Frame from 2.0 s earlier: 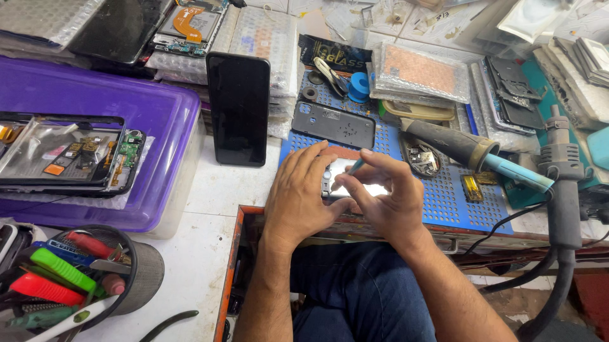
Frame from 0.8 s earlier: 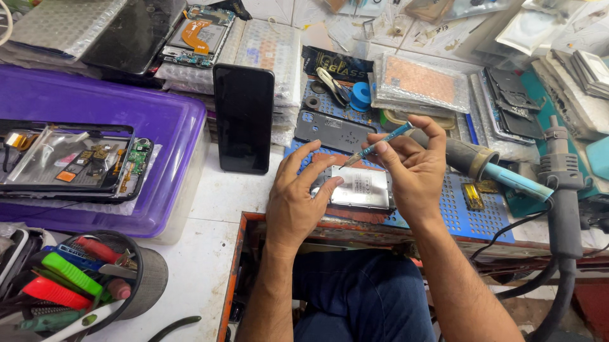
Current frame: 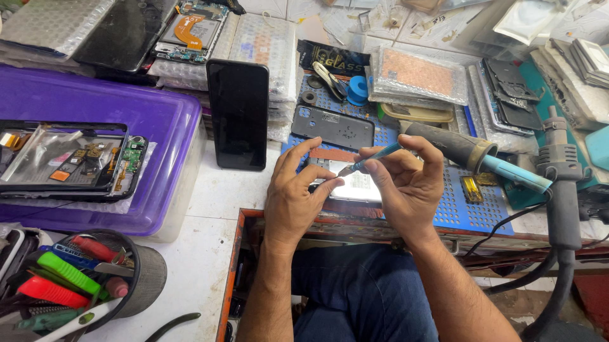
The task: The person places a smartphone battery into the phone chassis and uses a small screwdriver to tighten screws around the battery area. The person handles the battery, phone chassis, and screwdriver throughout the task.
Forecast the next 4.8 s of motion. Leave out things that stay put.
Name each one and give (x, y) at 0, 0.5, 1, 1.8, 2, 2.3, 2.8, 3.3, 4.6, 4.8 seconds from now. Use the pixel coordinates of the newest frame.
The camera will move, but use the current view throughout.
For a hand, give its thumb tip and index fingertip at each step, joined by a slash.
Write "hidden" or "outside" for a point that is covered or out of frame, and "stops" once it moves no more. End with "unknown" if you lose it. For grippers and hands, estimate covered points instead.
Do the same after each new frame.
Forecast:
small blue screwdriver: (371, 159) (370, 159) (353, 147) (339, 143) (344, 141) (341, 145) (347, 148) (338, 146) (365, 135) (360, 142)
left hand: (343, 183)/(332, 178) (344, 185)/(333, 180) (307, 181)/(316, 148) (303, 178)/(312, 147) (301, 177)/(310, 147) (300, 176)/(307, 144) (285, 174)/(292, 138) (285, 174)/(291, 138) (330, 170)/(316, 150) (330, 171)/(319, 154)
right hand: (372, 166)/(402, 138) (366, 168)/(397, 138) (349, 158)/(368, 124) (339, 161)/(354, 126) (339, 155)/(360, 120) (335, 156)/(352, 122) (333, 153)/(361, 122) (334, 161)/(350, 123) (366, 140)/(399, 113) (357, 148)/(389, 120)

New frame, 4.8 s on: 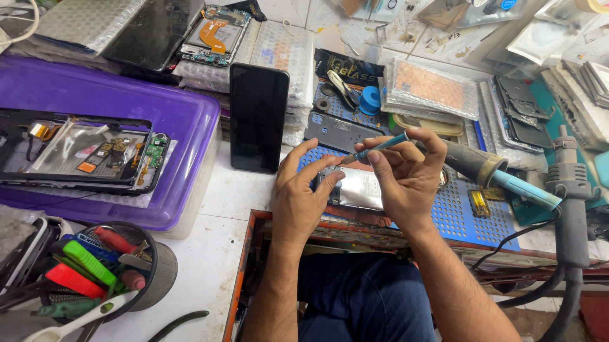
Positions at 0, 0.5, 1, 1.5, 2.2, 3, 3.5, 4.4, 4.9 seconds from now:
small blue screwdriver: (376, 149) (374, 156) (371, 156) (364, 160) (357, 158) (360, 165) (359, 162) (367, 162) (361, 162)
left hand: (344, 176)/(334, 160) (342, 177)/(333, 171) (345, 178)/(335, 174) (333, 164)/(330, 158) (329, 164)/(325, 158) (324, 163)/(321, 154) (325, 166)/(323, 157) (350, 186)/(333, 182) (347, 195)/(335, 171)
right hand: (373, 156)/(406, 130) (373, 163)/(407, 138) (367, 164)/(402, 138) (361, 170)/(381, 136) (352, 172)/(371, 141) (347, 171)/(375, 139) (350, 172)/(373, 138) (360, 172)/(395, 141) (355, 174)/(383, 140)

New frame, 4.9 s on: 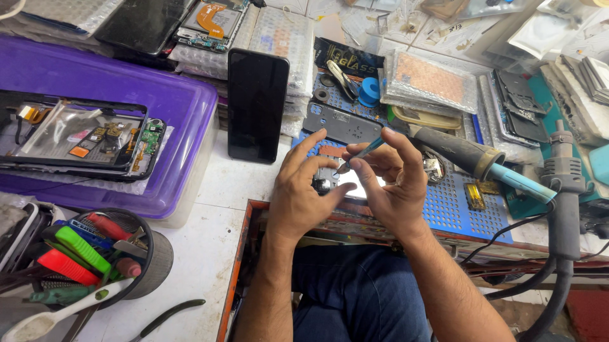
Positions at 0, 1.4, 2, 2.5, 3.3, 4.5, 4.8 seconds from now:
small blue screwdriver: (363, 153) (324, 157) (333, 160) (326, 157) (371, 115) (357, 144) (349, 144)
left hand: (347, 186)/(335, 161) (296, 172)/(292, 120) (293, 169)/(290, 122) (294, 167)/(292, 121) (306, 161)/(296, 126) (334, 167)/(324, 167) (334, 174)/(324, 162)
right hand: (355, 165)/(386, 130) (322, 177)/(337, 140) (316, 169)/(343, 135) (322, 176)/(336, 136) (369, 118)/(392, 95) (354, 153)/(386, 118) (348, 152)/(376, 115)

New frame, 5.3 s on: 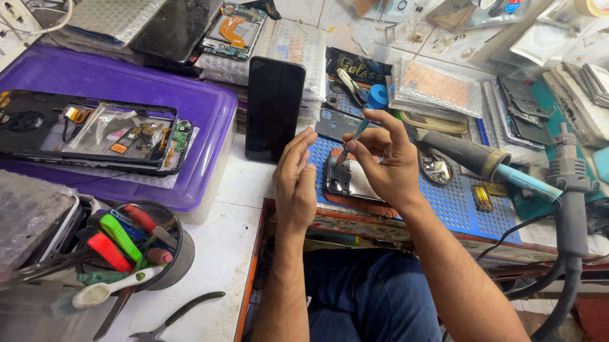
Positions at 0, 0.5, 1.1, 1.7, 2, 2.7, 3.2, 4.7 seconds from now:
small blue screwdriver: (354, 139) (354, 140) (345, 136) (348, 140) (345, 139) (384, 115) (367, 141) (354, 150)
left hand: (306, 164)/(315, 134) (309, 161)/(315, 134) (309, 161)/(316, 133) (310, 161)/(316, 134) (309, 162)/(317, 135) (325, 157)/(320, 137) (342, 162)/(335, 152) (307, 166)/(324, 149)
right hand: (351, 146)/(368, 111) (345, 146)/(365, 111) (342, 147)/(359, 112) (340, 149)/(361, 115) (344, 149)/(357, 118) (384, 118)/(411, 98) (368, 147)/(396, 123) (351, 161)/(369, 129)

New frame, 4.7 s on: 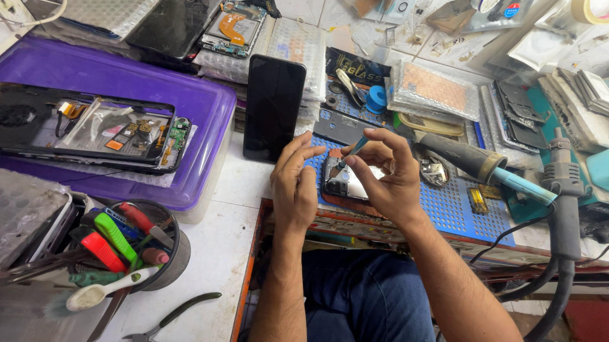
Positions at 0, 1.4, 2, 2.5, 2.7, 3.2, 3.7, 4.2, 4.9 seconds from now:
small blue screwdriver: (354, 151) (337, 151) (353, 147) (392, 117) (393, 115) (369, 133) (369, 144) (367, 146) (364, 148)
left hand: (305, 166)/(323, 149) (307, 164)/(322, 147) (306, 165)/(321, 149) (308, 166)/(321, 149) (317, 160)/(323, 148) (336, 159)/(322, 143) (336, 160)/(332, 152) (338, 163)/(333, 156) (339, 164)/(332, 161)
right hand: (350, 162)/(369, 130) (334, 163)/(353, 129) (353, 155)/(372, 124) (395, 117)/(416, 102) (395, 115)/(419, 100) (373, 138)/(400, 119) (373, 149)/(402, 131) (370, 151)/(397, 132) (367, 154)/(392, 134)

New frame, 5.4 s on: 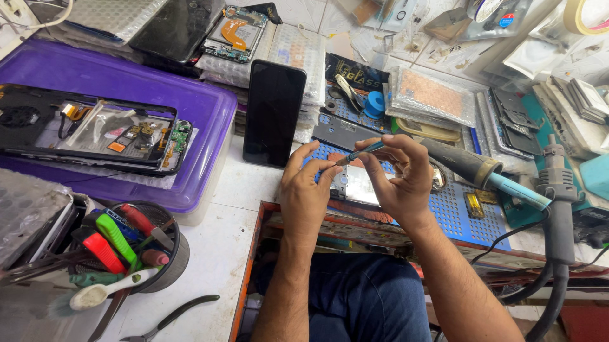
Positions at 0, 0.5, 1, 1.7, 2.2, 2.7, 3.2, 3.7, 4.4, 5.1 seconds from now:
small blue screwdriver: (363, 152) (355, 139) (345, 136) (341, 129) (339, 132) (342, 135) (373, 139) (371, 148) (372, 152) (373, 152)
left hand: (340, 168)/(333, 165) (328, 159)/(325, 151) (322, 155)/(320, 151) (326, 155)/(319, 151) (328, 156)/(320, 153) (329, 158)/(320, 154) (344, 167)/(335, 160) (346, 172)/(335, 169) (348, 174)/(336, 172) (352, 176)/(346, 171)
right hand: (363, 159)/(387, 139) (355, 144)/(376, 121) (343, 141)/(361, 115) (340, 135)/(358, 106) (336, 142)/(355, 110) (338, 145)/(354, 112) (372, 146)/(404, 117) (368, 156)/(400, 126) stops

